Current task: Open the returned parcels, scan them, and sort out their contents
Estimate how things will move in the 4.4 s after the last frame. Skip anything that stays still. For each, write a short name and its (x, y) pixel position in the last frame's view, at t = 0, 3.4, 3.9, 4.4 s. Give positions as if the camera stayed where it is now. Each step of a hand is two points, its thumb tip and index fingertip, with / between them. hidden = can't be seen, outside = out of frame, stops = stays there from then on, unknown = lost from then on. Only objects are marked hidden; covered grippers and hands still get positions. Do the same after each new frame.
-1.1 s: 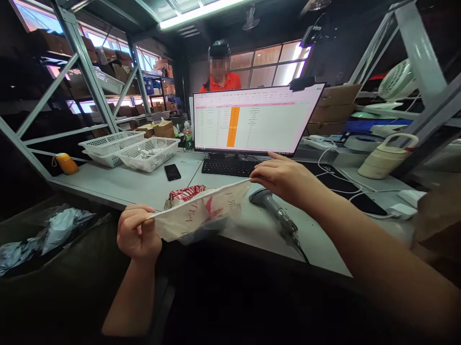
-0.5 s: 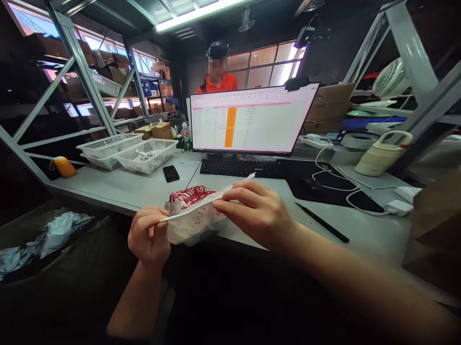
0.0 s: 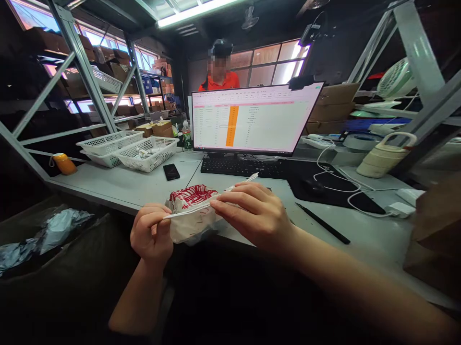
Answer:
white plastic bag with red pagoda print: (194, 211) (185, 178) hidden hidden
light blue product box: hidden (239, 189) (209, 198) (225, 209)
left hand: (169, 216)/(168, 219) (122, 197)/(130, 198) unknown
right hand: (223, 209)/(212, 206) (239, 190)/(235, 169) (219, 189)/(211, 177) (250, 206)/(242, 190)

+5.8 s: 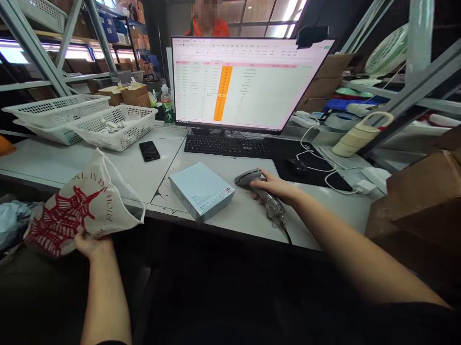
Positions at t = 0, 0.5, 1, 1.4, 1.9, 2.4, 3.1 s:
white plastic bag with red pagoda print: (81, 211) (81, 213) (72, 217) (49, 176) (124, 184) (78, 153) (119, 188)
light blue product box: (202, 190) (202, 190) (202, 190) (202, 190) (195, 190) (185, 203) (187, 208)
gray barcode scanner: (263, 192) (286, 187) (273, 189) (267, 193) stops
left hand: (85, 224)/(89, 211) (84, 229)/(79, 220) (66, 240)/(61, 232) (72, 220)/(85, 204) (143, 187)/(165, 172) (101, 192)/(117, 176) (135, 186)/(156, 187)
right hand: (247, 182)/(252, 170) (267, 186)/(258, 177) (257, 182)/(255, 179) (238, 186)/(234, 171) (217, 198)/(210, 190) (205, 231)/(213, 194) (194, 210)/(188, 185)

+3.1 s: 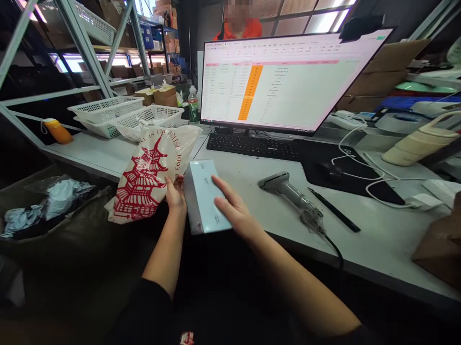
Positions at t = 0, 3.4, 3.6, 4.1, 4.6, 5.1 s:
white plastic bag with red pagoda print: (151, 174) hidden (170, 183) (167, 179) (195, 178) (198, 181)
right hand: (215, 196)/(210, 176) outside/(12, 222) (168, 192)/(165, 179) (327, 172)/(334, 166) (322, 164)/(327, 160) (326, 165)/(329, 162)

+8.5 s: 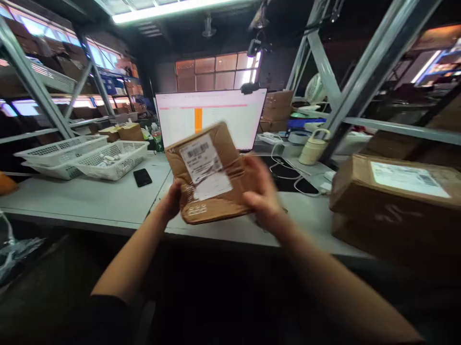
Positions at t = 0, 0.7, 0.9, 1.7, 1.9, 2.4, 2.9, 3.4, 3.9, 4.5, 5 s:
gray barcode scanner: hidden (241, 194) (224, 197) (241, 197) (244, 203) stops
small cardboard parcel with yellow tape: (210, 174) (186, 196) (187, 195) (190, 195) (193, 196) (180, 200) (182, 201) (189, 200) (183, 202) (193, 195) (180, 209)
black craft knife: (266, 195) (266, 195) (266, 195) (266, 195) (266, 195) (266, 195) (266, 195) (266, 195) (260, 192) (254, 188) (225, 187)
black computer mouse: (272, 176) (272, 176) (272, 176) (272, 176) (272, 176) (258, 174) (267, 172) stops
left hand: (178, 176)/(190, 171) (174, 198)/(150, 184) (179, 204)/(152, 187) (182, 208)/(159, 189) (185, 208)/(160, 188) (185, 206)/(161, 190) (185, 206)/(162, 192) (184, 205)/(161, 190) (183, 206)/(161, 191) (181, 206)/(162, 186) (166, 212)/(178, 184)
right hand: (246, 187)/(248, 153) (235, 197)/(238, 186) (218, 208)/(220, 190) (236, 195)/(238, 183) (248, 183)/(248, 177) (258, 174)/(253, 170) (239, 173)/(233, 170) (263, 177)/(261, 173) (229, 170)/(229, 167) (267, 196)/(261, 189) (226, 187)/(221, 178)

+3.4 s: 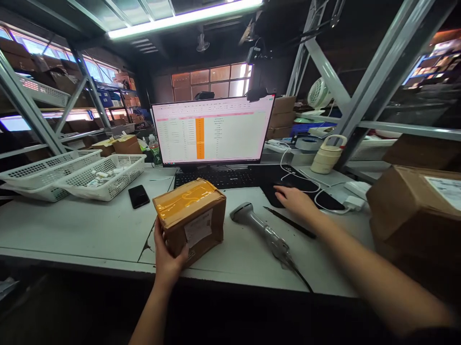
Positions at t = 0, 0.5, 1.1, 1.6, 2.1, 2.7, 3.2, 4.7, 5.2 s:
small cardboard parcel with yellow tape: (191, 220) (187, 223) (192, 219) (178, 246) (180, 242) (180, 239) (181, 237) (183, 242) (181, 242)
black craft knife: (290, 222) (281, 219) (272, 215) (263, 275) (223, 270) (232, 254) (214, 274) (236, 278) (234, 275)
left hand: (186, 239)/(157, 217) (185, 239)/(157, 218) (183, 242)/(158, 213) (163, 258)/(178, 215) (136, 220)/(147, 210) (190, 260)/(188, 239) (186, 258)/(187, 240) (183, 257)/(187, 246) (181, 259)/(184, 248)
right hand: (276, 193)/(272, 187) (235, 185)/(235, 181) (285, 217)/(275, 207) (241, 217)/(232, 202) (214, 234)/(207, 224) (222, 249)/(213, 232) (223, 274)/(204, 266) (233, 265)/(213, 254) (230, 262)/(209, 253)

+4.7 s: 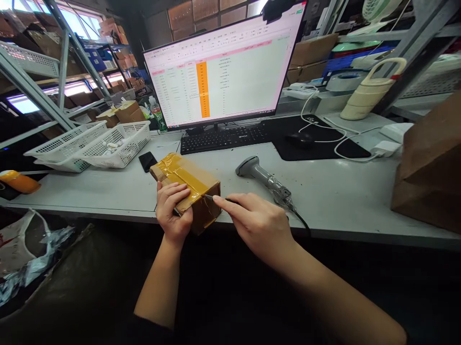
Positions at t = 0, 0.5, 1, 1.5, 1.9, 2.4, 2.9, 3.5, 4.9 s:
small cardboard parcel with yellow tape: (187, 190) (186, 190) (191, 188) (196, 184) (186, 182) (183, 185) (187, 179) (185, 186) (195, 185)
black craft knife: (223, 199) (222, 201) (244, 195) (238, 213) (216, 172) (224, 165) (230, 197) (256, 185) (242, 172)
left hand: (187, 201)/(190, 192) (186, 203)/(189, 194) (198, 199)/(197, 189) (160, 166)/(162, 162) (182, 200)/(156, 185) (188, 195)/(185, 183) (192, 193)/(195, 180) (185, 195)/(190, 185) (176, 194)/(183, 190)
right hand: (233, 206)/(214, 197) (230, 204)/(211, 197) (238, 198)/(230, 185) (238, 198)/(229, 207) (205, 154)/(207, 160) (223, 167)/(214, 157) (215, 197)/(202, 194) (233, 182)/(221, 179) (236, 174)/(228, 168)

